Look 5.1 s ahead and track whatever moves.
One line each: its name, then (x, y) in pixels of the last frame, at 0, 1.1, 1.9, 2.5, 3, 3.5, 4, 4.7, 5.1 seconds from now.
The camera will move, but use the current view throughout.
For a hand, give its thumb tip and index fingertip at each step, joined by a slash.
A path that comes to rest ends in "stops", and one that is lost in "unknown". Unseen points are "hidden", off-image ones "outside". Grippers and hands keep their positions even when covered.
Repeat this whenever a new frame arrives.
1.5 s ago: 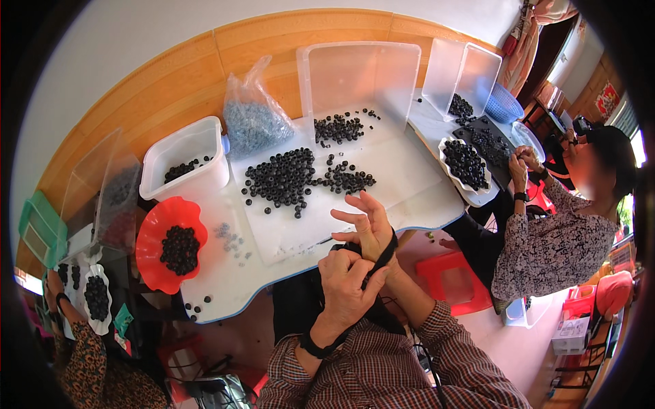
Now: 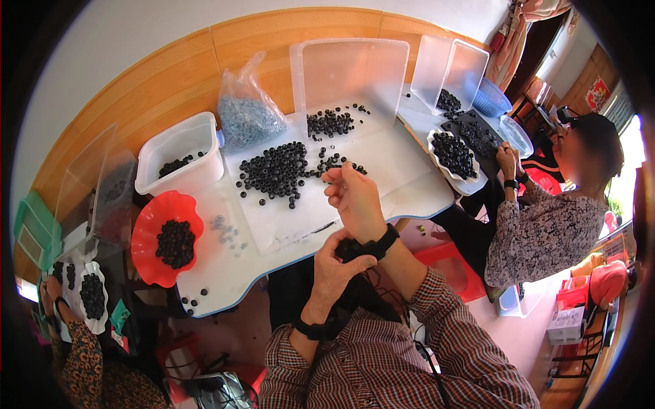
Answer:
black plastic ring cap: hidden hidden hidden hidden hidden (324, 195) (310, 229) (304, 230) (302, 238)
small black plastic insert: hidden hidden hidden hidden hidden hidden hidden (314, 221) (319, 204)
left hand: (374, 259)/(356, 230) (348, 257)/(343, 252) (344, 264)/(344, 261) (344, 264)/(343, 260) (343, 264)/(342, 261) (335, 259)/(336, 255) (308, 231)/(310, 225) (296, 229)/(302, 223) (295, 237)/(300, 232)
right hand: (348, 162)/(331, 173) (368, 191)/(372, 169) (340, 201)/(343, 185) (329, 201)/(324, 193) (330, 198)/(326, 192) (331, 197)/(326, 191) (319, 230)/(315, 224) (320, 225)/(321, 216) (327, 207)/(325, 202)

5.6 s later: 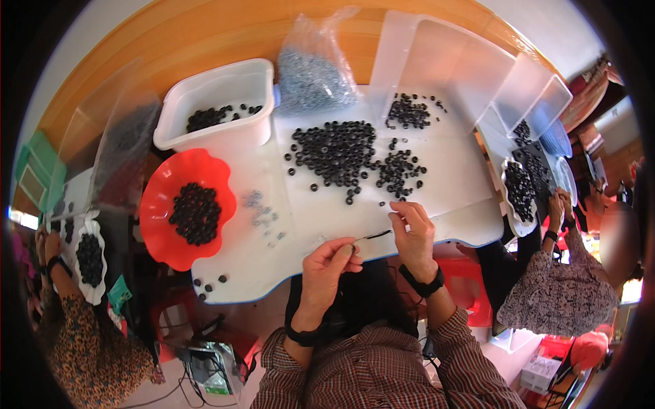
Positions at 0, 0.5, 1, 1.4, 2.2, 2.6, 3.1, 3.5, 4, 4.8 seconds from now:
black plastic ring cap: (354, 248) (293, 261) (271, 268) (270, 267) (288, 268) (305, 265) (327, 262) (327, 262) (336, 257) (340, 254)
small black plastic insert: (382, 203) (382, 203) (382, 203) (382, 203) (382, 203) (382, 203) (382, 204) (381, 208) (359, 240) (345, 254)
left hand: (345, 248)/(351, 239) (288, 261)/(291, 252) (262, 269)/(267, 259) (261, 269)/(266, 259) (279, 267)/(285, 258) (302, 269)/(310, 261) (318, 260)/(329, 252) (318, 259)/(329, 252) (326, 254)/(337, 247) (331, 253)/(342, 245)
right hand: (393, 216)/(392, 207) (319, 249)/(314, 242) (282, 250)/(281, 244) (283, 250)/(286, 246) (297, 272)/(299, 268) (314, 274)/(318, 269) (389, 209)/(385, 203) (386, 209)/(384, 201) (366, 238)/(360, 234) (352, 252)/(350, 251)

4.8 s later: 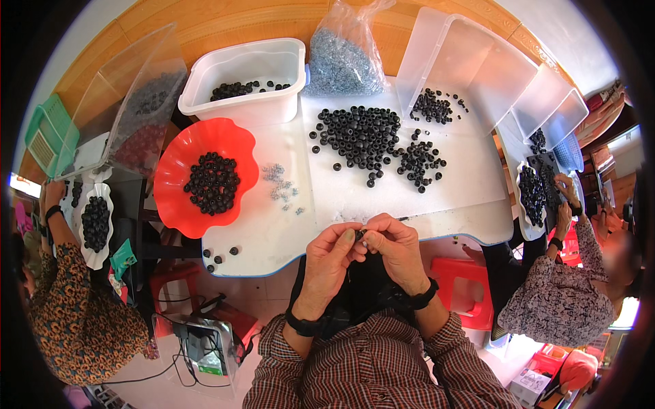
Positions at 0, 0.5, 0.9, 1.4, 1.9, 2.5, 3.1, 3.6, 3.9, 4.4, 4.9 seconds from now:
left hand: (348, 232)/(359, 226) (350, 233)/(356, 225) (346, 234)/(355, 227) (346, 237)/(350, 224) (349, 243)/(350, 232) (330, 238)/(338, 227) (340, 230)/(345, 219) (349, 234)/(352, 220) (353, 236)/(357, 224) (358, 240)/(366, 237) (343, 241)/(351, 237)
right hand: (370, 233)/(368, 233) (365, 238)/(364, 231) (365, 239)/(364, 233) (363, 240)/(365, 234) (357, 250)/(360, 243) (349, 255)/(352, 247) (351, 242)/(349, 228) (356, 243)/(357, 237) (361, 246)/(363, 241) (366, 249)/(368, 244) (371, 251)/(368, 244)

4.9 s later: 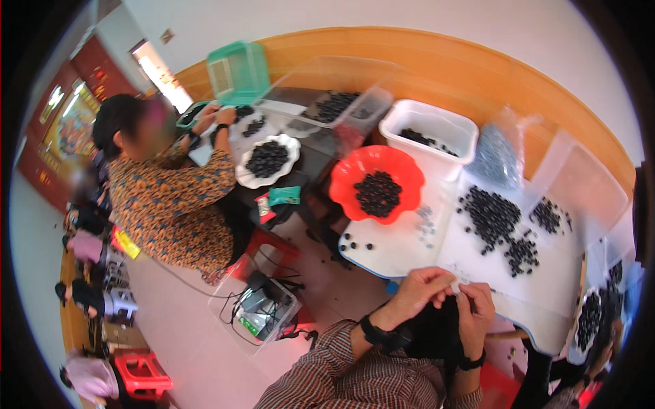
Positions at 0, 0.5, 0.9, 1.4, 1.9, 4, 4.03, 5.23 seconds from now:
left hand: (447, 277)/(453, 280) (411, 251)/(424, 247) (385, 220)/(387, 219) (404, 241)/(404, 240) (410, 240)/(410, 234) (436, 272)/(440, 267) (437, 273)/(440, 268) (493, 282)/(492, 281)
right hand: (461, 295)/(463, 287) (452, 294)/(453, 287) (436, 312)/(441, 301) (433, 387)/(430, 369) outside/(458, 385) (454, 282)/(450, 275) (453, 282)/(450, 276) (497, 289)/(490, 288)

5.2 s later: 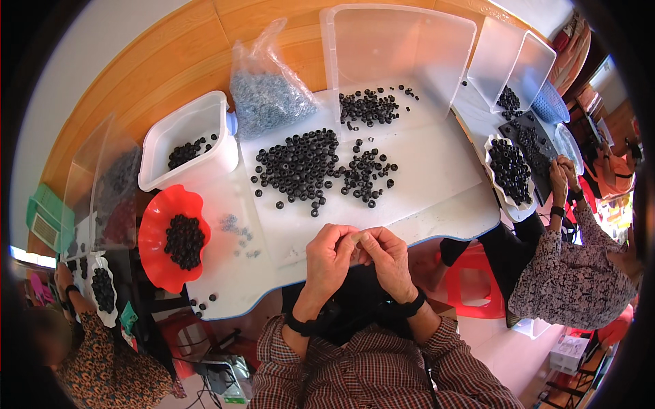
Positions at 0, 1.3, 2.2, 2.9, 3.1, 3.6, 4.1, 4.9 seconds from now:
black plastic ring cap: (314, 213) hidden (341, 241) (345, 243) (346, 247) (345, 251) (348, 253) (340, 248)
small black plastic insert: hidden hidden hidden hidden hidden hidden (381, 190) (357, 240)
left hand: (354, 232)/(353, 231) (337, 212)/(336, 206) (332, 237)/(341, 232) (338, 241)/(346, 234) (339, 245)/(347, 239) (338, 248)/(347, 242) (340, 249)/(348, 244) (330, 245)/(341, 239)
right hand: (365, 235)/(358, 238) (362, 236)/(359, 239) (362, 244)/(359, 245) (356, 247)/(354, 245) (353, 250)/(355, 248) (377, 219)/(377, 217) (385, 196)/(385, 189) (358, 245)/(359, 236)

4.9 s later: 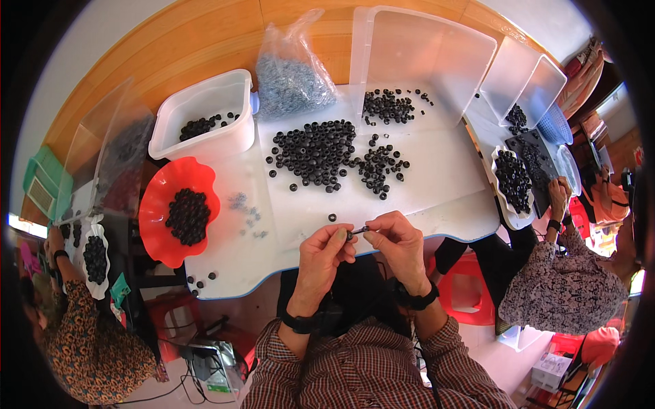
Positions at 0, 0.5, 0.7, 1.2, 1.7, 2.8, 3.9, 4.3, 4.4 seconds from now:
black plastic ring cap: (349, 235) (348, 237) (346, 238) (346, 238) (349, 240) (346, 240) (342, 242) (339, 245) (338, 247)
small black plastic insert: (366, 229) (353, 237) (351, 238) (351, 237) (353, 239) (350, 240) (346, 241) hidden hidden
left hand: (340, 231)/(350, 226) (339, 233)/(348, 227) (337, 232)/(349, 229) (337, 235)/(346, 228) (340, 237)/(347, 231) (336, 237)/(345, 231) (332, 243)/(340, 232) (333, 247)/(338, 236) (332, 249)/(337, 238)
right hand: (367, 234)/(369, 226) (356, 242)/(357, 233) (356, 242)/(356, 234) (357, 242)/(356, 234) (356, 245)/(355, 236) (356, 243)/(356, 236) (352, 243)/(354, 237) (346, 250)/(347, 243) (345, 253)/(343, 244)

